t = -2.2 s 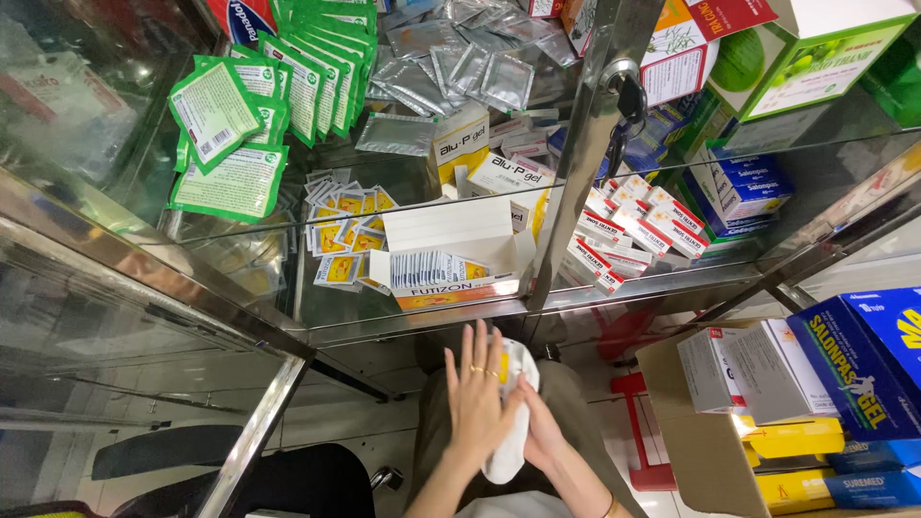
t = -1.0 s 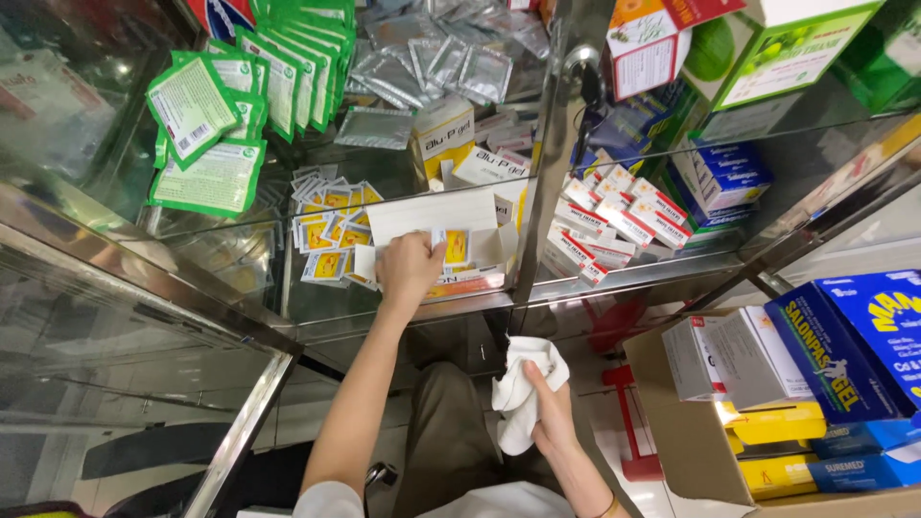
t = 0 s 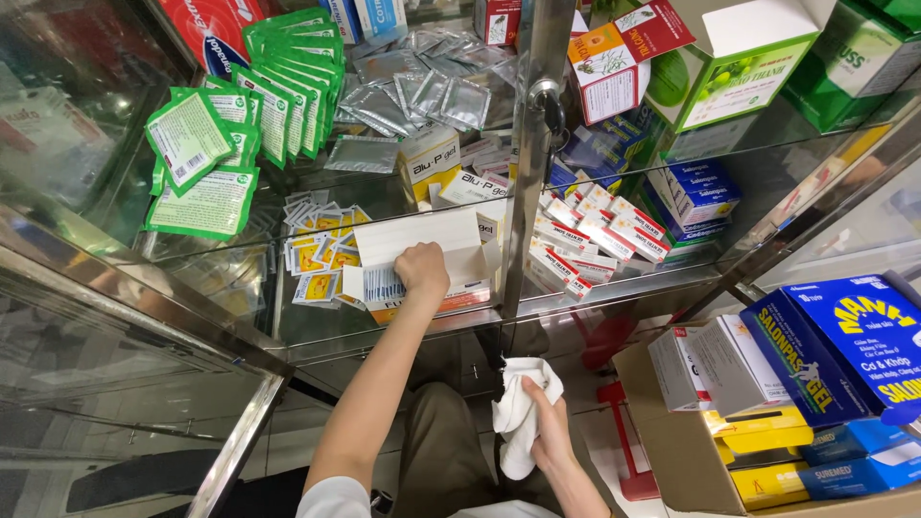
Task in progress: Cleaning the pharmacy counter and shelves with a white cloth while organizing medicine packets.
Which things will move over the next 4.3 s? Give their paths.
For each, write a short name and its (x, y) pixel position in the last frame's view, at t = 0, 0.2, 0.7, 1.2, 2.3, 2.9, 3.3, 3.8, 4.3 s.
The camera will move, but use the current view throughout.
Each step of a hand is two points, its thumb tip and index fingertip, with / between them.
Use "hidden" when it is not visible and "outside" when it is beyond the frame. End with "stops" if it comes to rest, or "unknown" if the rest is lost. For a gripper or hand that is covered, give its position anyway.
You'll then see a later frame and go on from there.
white cloth: (521, 410) (521, 409) (517, 419) (509, 419) (481, 385) (466, 416) (471, 418) (485, 401) (497, 418)
yellow and white sachet: (318, 288) (318, 288) (318, 287) (319, 286) hidden hidden (449, 391) (477, 394) (479, 375)
left hand: (431, 273)/(432, 266) (433, 264)/(428, 261) (317, 254)/(304, 264) (333, 294)/(324, 299) (456, 373)/(445, 337) (458, 353)/(416, 323) (448, 383)/(447, 337) (479, 403)/(471, 357) (469, 396)/(448, 376)
right hand: (527, 379)/(523, 371) (528, 378)/(524, 370) (528, 383)/(521, 375) (518, 381)/(508, 377) (488, 394)/(467, 380) (476, 408)/(453, 401) (486, 388)/(461, 380) (502, 369)/(466, 355) (486, 389)/(492, 368)

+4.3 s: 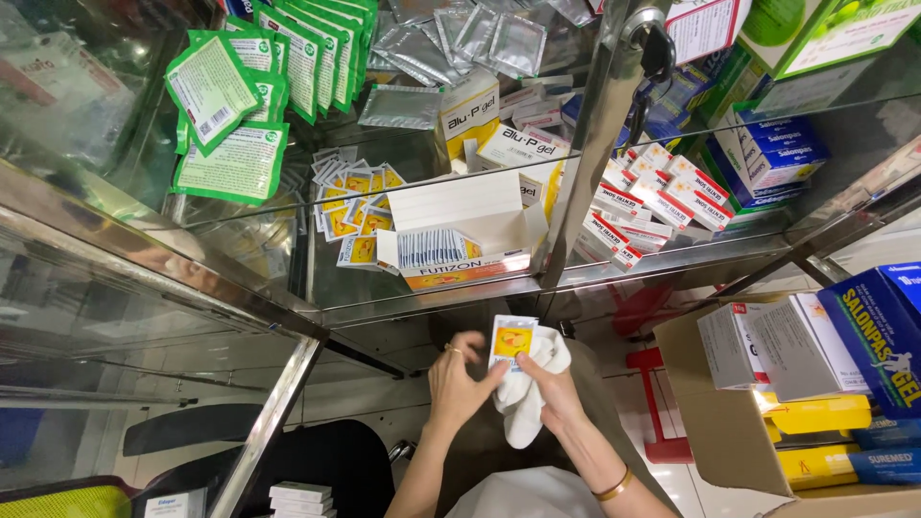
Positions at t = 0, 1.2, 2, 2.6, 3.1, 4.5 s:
white cloth: (531, 386) (555, 381) (559, 382) (546, 388) (539, 384) (513, 372)
yellow and white sachet: (512, 342) (467, 236) hidden hidden hidden hidden
left hand: (503, 364)/(481, 342) (445, 217)/(441, 227) (463, 247)/(458, 239) (346, 242)/(330, 244) (345, 271)/(342, 263) (503, 350)/(493, 301)
right hand: (520, 356)/(526, 335) (551, 354)/(550, 340) (553, 356)/(553, 343) (573, 348)/(551, 342) (568, 351)/(546, 348) (507, 370)/(496, 360)

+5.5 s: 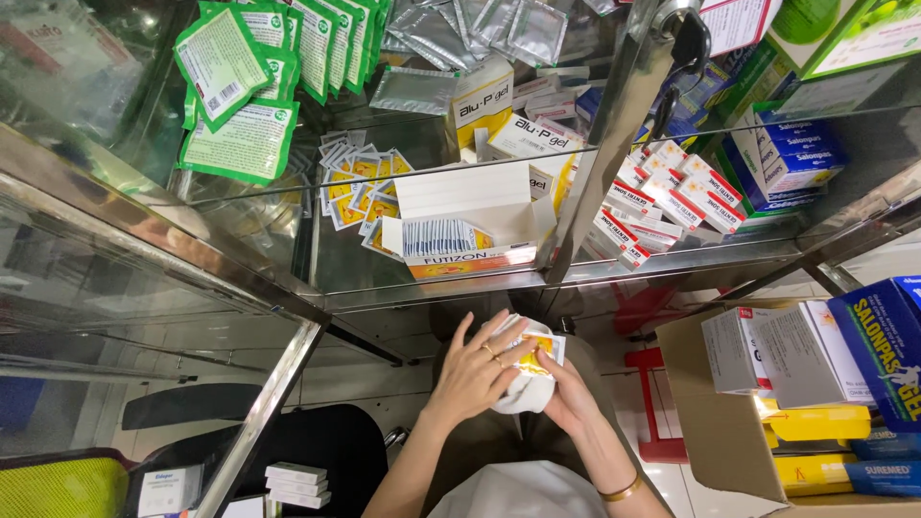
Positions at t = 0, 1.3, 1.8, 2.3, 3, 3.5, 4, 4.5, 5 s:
white cloth: (528, 377) (535, 370) (539, 372) (529, 371) (528, 376) (502, 346) (519, 365) (517, 377) (553, 345)
yellow and white sachet: (535, 353) (470, 219) hidden hidden hidden hidden hidden hidden hidden
yellow and white sachet: (377, 239) (377, 239) (377, 239) (361, 233) (360, 267) (426, 309) (496, 355) (501, 353) (524, 380)
left hand: (517, 376)/(533, 342) (479, 219)/(468, 228) (485, 234)/(464, 230) (366, 234)/(349, 230) (354, 267)/(343, 271) (487, 359)/(492, 344) (479, 336)/(473, 320) (485, 337)/(475, 315) (514, 398)/(508, 388)
right hand: (542, 351)/(526, 338) (544, 357)/(542, 345) (550, 357)/(547, 346) (545, 352)/(536, 343) (549, 353)/(535, 348) (509, 378)/(488, 366) (540, 349)/(514, 345) (502, 375)/(504, 339) (538, 350)/(542, 334)

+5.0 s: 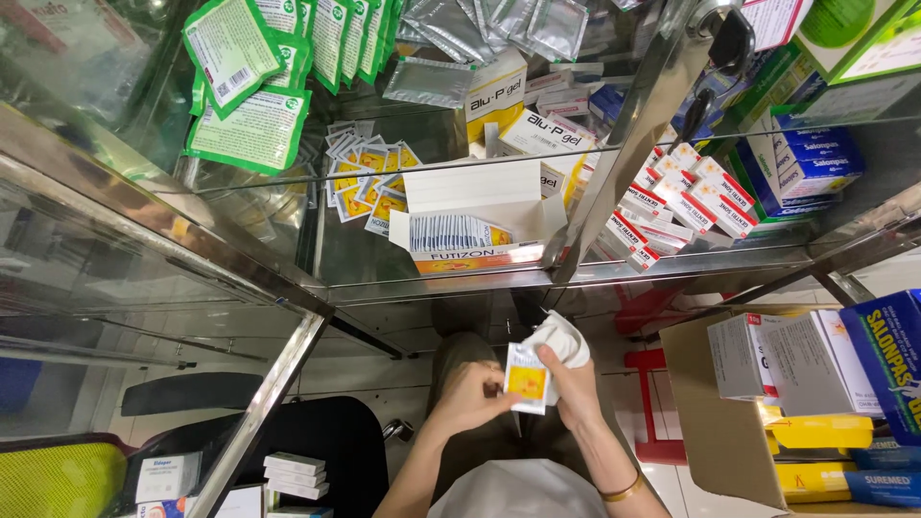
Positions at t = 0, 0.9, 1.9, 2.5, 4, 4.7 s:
white cloth: (557, 345) (550, 365) (566, 369) (560, 370) (510, 369) (522, 379)
yellow and white sachet: (527, 380) (504, 299) hidden hidden hidden hidden
yellow and white sachet: (386, 213) (386, 213) (386, 213) (386, 213) hidden (496, 349)
left hand: (516, 397)/(510, 387) (481, 306)/(475, 307) (488, 225)/(490, 217) (485, 228)/(476, 222) (489, 368)/(489, 331) (489, 336)/(478, 313)
right hand: (541, 350)/(546, 334) (549, 357)/(552, 343) (564, 360)/(567, 349) (562, 360)/(565, 349) (528, 389)/(508, 369) (547, 362)/(515, 347)

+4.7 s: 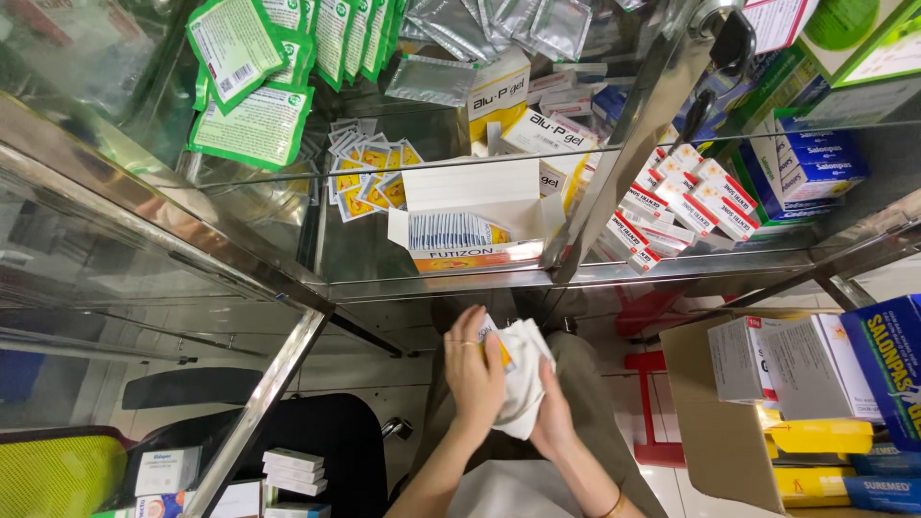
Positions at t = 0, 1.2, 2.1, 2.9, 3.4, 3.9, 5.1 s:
white cloth: (522, 378) (551, 368) (559, 375) (551, 380) (540, 382) (529, 375) (511, 380)
yellow and white sachet: (497, 347) (515, 343) (495, 230) hidden hidden hidden hidden
yellow and white sachet: hidden hidden hidden hidden (359, 234) (385, 290) (497, 344)
yellow and white sachet: (357, 203) (357, 203) (357, 203) (346, 206) (373, 226) (354, 240) (354, 240)
left hand: (490, 334)/(479, 311) (493, 331)/(485, 337) (493, 212)/(473, 220) (387, 221)/(367, 197) (378, 246)/(351, 220) (380, 293)/(375, 285) (480, 336)/(475, 305)
right hand: (548, 361)/(516, 346) (549, 353)/(552, 336) (567, 357)/(566, 345) (562, 357)/(558, 347) (549, 360)/(544, 353) (557, 359)/(536, 352) (525, 375)/(506, 356)

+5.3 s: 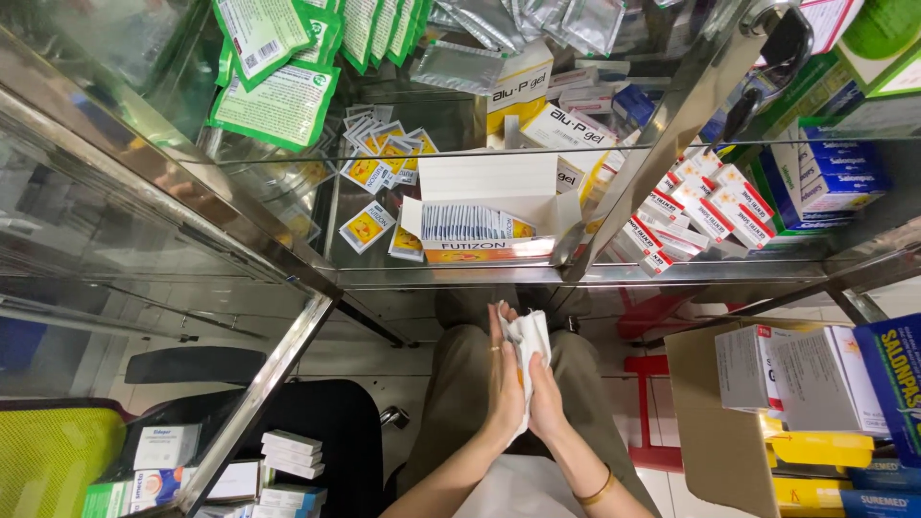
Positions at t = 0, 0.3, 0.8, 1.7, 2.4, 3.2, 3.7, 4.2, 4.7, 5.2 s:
white cloth: (528, 360) (509, 385) (547, 372) (555, 378) (555, 379) (547, 383) (546, 381) (514, 368) (534, 363) (504, 360)
yellow and white sachet: (498, 337) (492, 334) (516, 347) (527, 212) hidden hidden hidden hidden hidden hidden
yellow and white sachet: (407, 242) (407, 242) (407, 242) (407, 242) (407, 242) (407, 242) (426, 240) (509, 321) (524, 331) (496, 345)
left hand: (506, 342)/(491, 307) (477, 316)/(462, 288) (504, 327)/(500, 319) (516, 214)/(512, 201) (509, 207)/(513, 201) (385, 223)/(374, 220) (416, 247)/(398, 240) (483, 333)/(487, 325) (506, 338)/(511, 324) (479, 335)/(484, 320)
right hand: (537, 353)/(518, 325) (501, 389)/(493, 366) (529, 361)/(529, 351) (557, 359)/(554, 357) (559, 360)/(555, 359) (553, 359)/(547, 357) (551, 357)/(544, 355) (525, 361)/(517, 358) (689, 325)/(714, 270) outside

